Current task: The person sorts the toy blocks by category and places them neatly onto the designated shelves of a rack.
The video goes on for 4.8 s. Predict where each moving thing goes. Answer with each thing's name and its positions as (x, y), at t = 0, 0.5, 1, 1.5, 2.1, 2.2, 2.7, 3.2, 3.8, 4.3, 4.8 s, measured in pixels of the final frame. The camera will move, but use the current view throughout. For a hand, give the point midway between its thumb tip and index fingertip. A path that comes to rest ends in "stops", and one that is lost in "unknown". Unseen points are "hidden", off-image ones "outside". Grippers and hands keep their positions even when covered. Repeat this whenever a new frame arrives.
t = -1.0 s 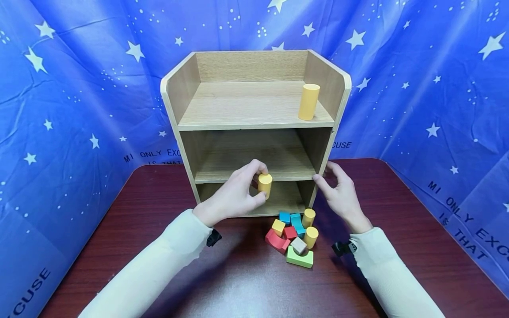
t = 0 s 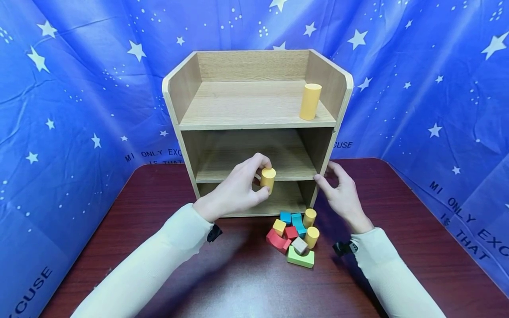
yellow wooden cylinder block: (268, 180) (270, 174) (271, 166) (272, 157) (274, 140) (274, 138) (272, 122) (271, 109) (276, 104) stops
left hand: (271, 179) (274, 173) (275, 165) (277, 154) (278, 137) (278, 135) (275, 118) (275, 105) (281, 99) stops

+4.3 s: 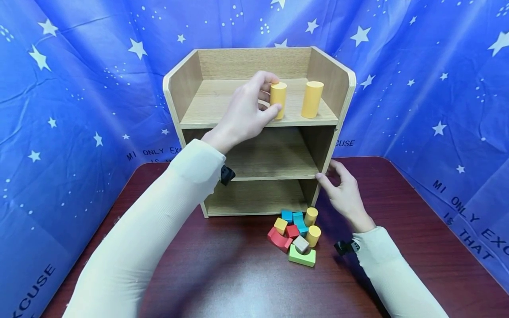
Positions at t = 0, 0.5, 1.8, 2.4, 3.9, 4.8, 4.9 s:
left hand: (282, 93) (282, 93) (269, 94) (265, 109) (265, 160) (277, 185) (280, 189)

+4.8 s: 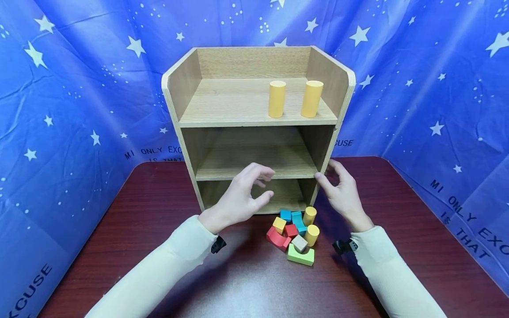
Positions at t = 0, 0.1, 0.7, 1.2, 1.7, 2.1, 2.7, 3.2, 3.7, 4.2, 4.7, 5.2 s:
left hand: (276, 184) (280, 188) (292, 204) (297, 213) (303, 221) (307, 226) (312, 230) (316, 233) stops

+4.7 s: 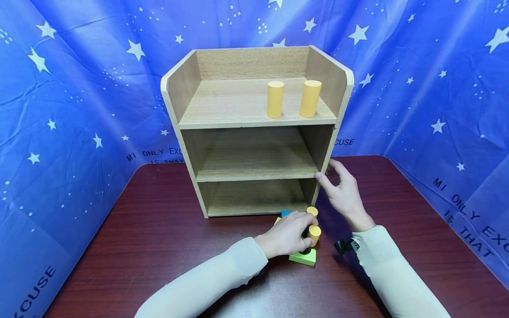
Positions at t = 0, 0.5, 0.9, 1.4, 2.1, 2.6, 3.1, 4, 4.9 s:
yellow wooden cylinder block: (314, 235) (314, 235) (314, 235) (315, 231) (314, 227) (310, 223) (307, 222) (297, 219) (279, 214)
left hand: (318, 234) (319, 235) (319, 235) (320, 230) (320, 226) (316, 223) (314, 221) (303, 219) (285, 213)

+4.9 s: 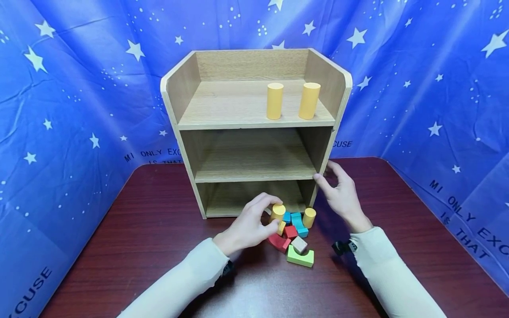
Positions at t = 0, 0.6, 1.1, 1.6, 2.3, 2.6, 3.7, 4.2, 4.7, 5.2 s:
yellow wooden cylinder block: (278, 216) (268, 210) (263, 205) (259, 198) (255, 186) (252, 177) (243, 147) (242, 134) (247, 121) (246, 110)
left hand: (283, 215) (274, 209) (269, 203) (265, 196) (261, 184) (257, 174) (246, 142) (246, 128) (250, 114) (250, 102)

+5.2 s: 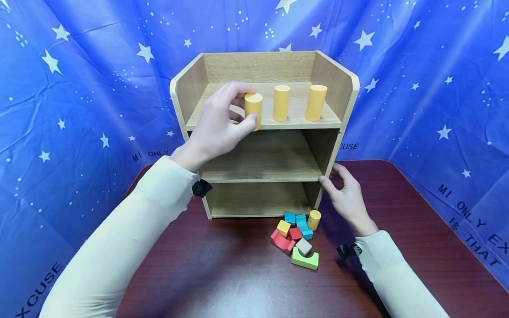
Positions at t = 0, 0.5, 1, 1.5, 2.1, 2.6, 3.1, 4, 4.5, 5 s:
left hand: (257, 104) (255, 97) (253, 94) (251, 96) (250, 96) (249, 96) (237, 103) (234, 133) (236, 150) (246, 165)

